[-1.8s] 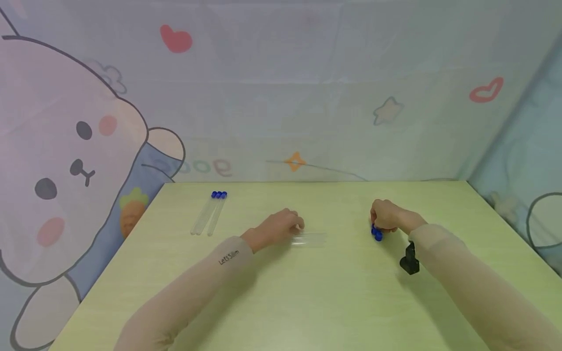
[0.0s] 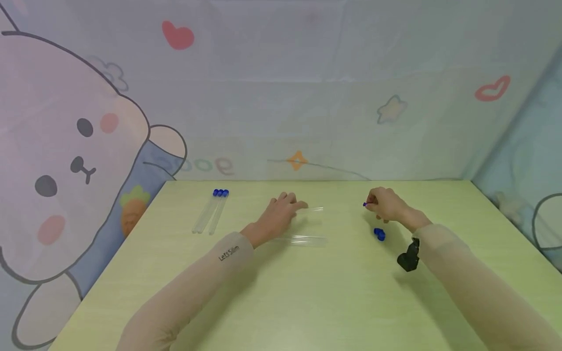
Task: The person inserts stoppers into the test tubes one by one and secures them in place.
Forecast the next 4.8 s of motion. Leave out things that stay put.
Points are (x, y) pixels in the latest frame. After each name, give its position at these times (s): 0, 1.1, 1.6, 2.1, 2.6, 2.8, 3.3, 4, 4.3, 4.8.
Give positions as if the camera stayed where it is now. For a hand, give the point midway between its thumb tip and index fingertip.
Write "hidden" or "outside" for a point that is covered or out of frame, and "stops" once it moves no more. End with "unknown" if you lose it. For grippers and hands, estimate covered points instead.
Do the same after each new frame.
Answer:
blue stopper: (365, 205) (337, 200) (333, 203) stops
right hand: (359, 206) (333, 200) (329, 202) (328, 201) (327, 199) (327, 198) (327, 198) (326, 197) (325, 195) (326, 201)

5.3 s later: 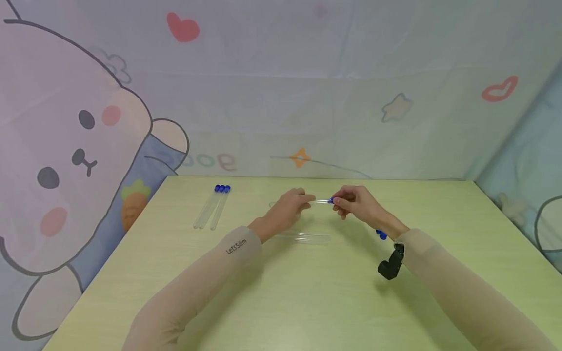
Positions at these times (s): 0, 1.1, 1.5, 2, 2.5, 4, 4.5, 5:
clear test tube: (301, 203) (302, 204) (304, 206) (298, 201) (276, 195) hidden hidden hidden
blue stopper: (331, 201) (331, 199) (332, 200) (322, 192) (293, 181) (235, 187) stops
left hand: (309, 202) (311, 201) (313, 203) (304, 197) (279, 191) (234, 195) stops
right hand: (328, 201) (328, 198) (328, 199) (338, 194) (353, 197) (371, 225) stops

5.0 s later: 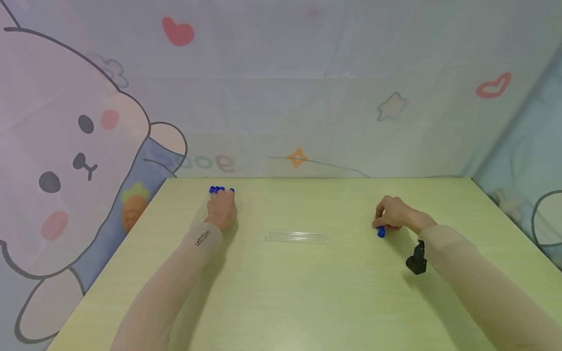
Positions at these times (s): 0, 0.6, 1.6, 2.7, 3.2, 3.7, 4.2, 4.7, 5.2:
clear test tube: (297, 234) (297, 234) (297, 234) (299, 234) (299, 217) (296, 204) (296, 200) stops
blue stopper: (380, 229) (380, 229) (380, 229) (382, 224) (375, 209) (354, 192) (342, 193) (333, 196) (330, 197)
left hand: (231, 199) (241, 200) (288, 209) (302, 229) (302, 216) (299, 204) (299, 201) stops
right hand: (367, 222) (367, 223) (369, 223) (370, 218) (364, 205) (349, 192) (339, 194) (330, 196) (327, 197)

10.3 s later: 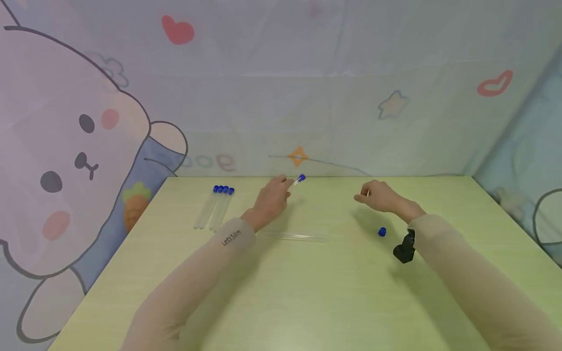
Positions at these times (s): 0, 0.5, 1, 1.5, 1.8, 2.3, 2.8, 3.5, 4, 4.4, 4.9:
clear test tube: (284, 192) (262, 189) (246, 192) hidden hidden hidden hidden (236, 209) stops
clear test tube: (297, 237) (297, 237) (297, 237) (297, 237) (297, 237) (297, 237) (297, 237) (297, 237) (300, 234) (301, 230) (298, 214)
blue stopper: (301, 177) (275, 174) (253, 176) (245, 184) hidden hidden hidden (241, 189) stops
blue stopper: (382, 231) (382, 231) hidden hidden hidden hidden hidden hidden hidden hidden (360, 184)
left hand: (289, 188) (267, 187) (248, 189) (241, 193) (240, 195) (240, 198) (246, 195) (299, 216) (304, 227) (305, 227) (303, 210)
right hand: (351, 198) (368, 225) (372, 224) (374, 224) (376, 224) (374, 224) (375, 224) (375, 224) (369, 220) (351, 199) (353, 180)

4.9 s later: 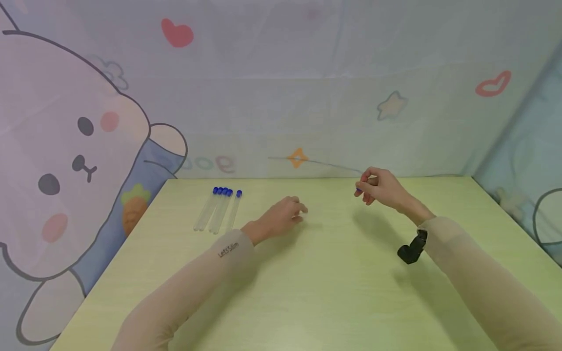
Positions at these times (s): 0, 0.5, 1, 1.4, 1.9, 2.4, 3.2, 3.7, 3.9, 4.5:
clear test tube: (296, 218) (293, 208) (295, 203) (296, 201) (298, 200) (298, 199) (298, 200) stops
blue stopper: (358, 189) (351, 192) (339, 191) (335, 192) (330, 195) stops
left hand: (301, 214) (299, 206) (301, 203) (302, 202) (305, 201) stops
right hand: (352, 185) (344, 188) (336, 192) (331, 193) (327, 196) stops

